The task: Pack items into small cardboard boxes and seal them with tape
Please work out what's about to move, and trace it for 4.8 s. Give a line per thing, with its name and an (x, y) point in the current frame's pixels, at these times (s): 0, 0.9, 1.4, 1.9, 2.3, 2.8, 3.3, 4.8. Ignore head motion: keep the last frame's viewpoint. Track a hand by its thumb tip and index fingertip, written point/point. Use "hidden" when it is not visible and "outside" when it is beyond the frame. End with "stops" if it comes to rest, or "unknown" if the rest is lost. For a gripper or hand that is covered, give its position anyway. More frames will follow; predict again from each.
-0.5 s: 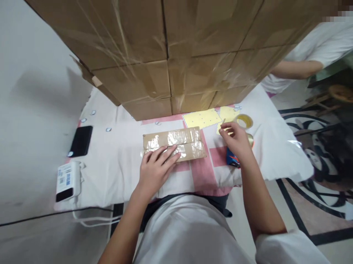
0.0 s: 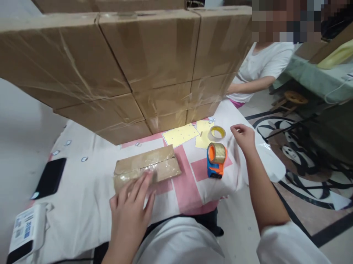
small taped cardboard box: (147, 168) (148, 170) (148, 170) (148, 170) (148, 170) (144, 172) (138, 184) (138, 184)
small white label sticker: hidden (220, 113) (187, 155) (180, 161) (179, 160) (176, 167) (168, 189) hidden
left hand: (151, 191)/(151, 173) (157, 205)/(160, 200) (158, 205)/(160, 201) (157, 204)/(160, 200) (157, 205)/(160, 201) (157, 205)/(159, 201) (172, 200)/(160, 212) (166, 195)/(166, 202)
right hand: (231, 128)/(230, 128) (219, 114)/(216, 115) (189, 154)/(189, 158) (179, 160)/(177, 158) (178, 160)/(176, 157) (174, 166)/(171, 151) (168, 189)/(165, 176) (167, 191)/(171, 190)

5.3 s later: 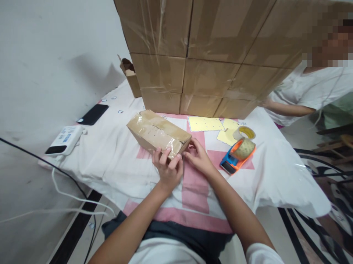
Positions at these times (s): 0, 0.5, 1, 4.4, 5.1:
small taped cardboard box: (159, 135) (159, 135) (159, 135) (205, 139) (291, 125)
right hand: (183, 153)/(183, 139) (183, 151)/(184, 143) (181, 155)/(184, 140) (217, 180)/(230, 157) (291, 138)/(291, 136)

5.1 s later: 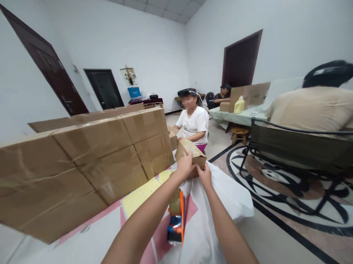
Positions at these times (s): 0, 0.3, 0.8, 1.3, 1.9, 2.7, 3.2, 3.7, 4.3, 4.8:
small taped cardboard box: (191, 155) (186, 154) (182, 151) (184, 151) (184, 150) (182, 149) (182, 149) (182, 149) (182, 149) hidden
left hand: (195, 164)/(190, 153) (190, 162)/(184, 154) (185, 158)/(176, 152) (187, 155)/(180, 145) (189, 160)/(190, 159) (174, 162)/(175, 160) (125, 227)/(130, 225) unknown
right hand: (196, 164)/(198, 160) (195, 167)/(199, 160) (198, 167)/(199, 164) (199, 167)/(200, 164) (200, 168)/(201, 164) (199, 169)/(200, 164) (198, 167)/(198, 174) (195, 169)/(198, 176) (188, 174)/(191, 177) (40, 241)/(55, 243)

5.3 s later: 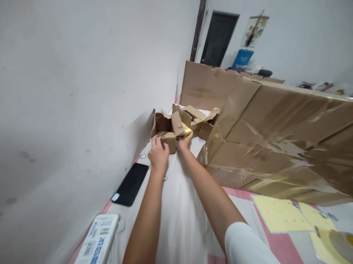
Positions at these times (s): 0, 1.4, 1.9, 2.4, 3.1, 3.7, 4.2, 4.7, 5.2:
small cardboard box with loose flaps: (167, 133) outside outside outside outside outside outside outside outside

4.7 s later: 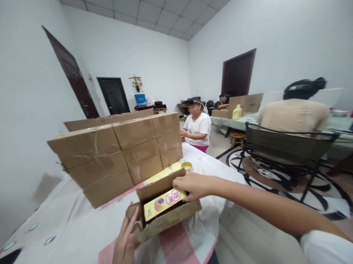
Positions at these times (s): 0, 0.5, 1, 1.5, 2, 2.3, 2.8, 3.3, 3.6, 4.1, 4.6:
small cardboard box with loose flaps: (165, 207) (161, 202) (166, 199) (160, 191) (156, 191) (156, 195) (143, 208) (140, 210) (141, 213) (142, 215) (141, 217)
orange and blue tape dispenser: (191, 187) (191, 187) (191, 187) (191, 187) (191, 187) (191, 187) (191, 187) (188, 184) (190, 187) (193, 200) (194, 192)
left hand: (130, 230)/(138, 207) (132, 225)/(135, 206) (135, 221)/(139, 196) (132, 201)/(132, 186) (130, 199)/(117, 193) (132, 198)/(133, 190) (142, 215)/(140, 198) (143, 214)/(139, 198) (141, 214)/(139, 198) (178, 210)/(176, 205) (193, 208)/(192, 218)
right hand: (182, 202)/(177, 192) (184, 183)/(183, 174) (181, 177)/(181, 175) (176, 175)/(170, 172) (171, 177)/(169, 165) (167, 178)/(163, 161) (162, 181)/(161, 173) (184, 176)/(187, 176) (185, 180)/(188, 175) (189, 187)/(188, 183) (202, 174)/(195, 180)

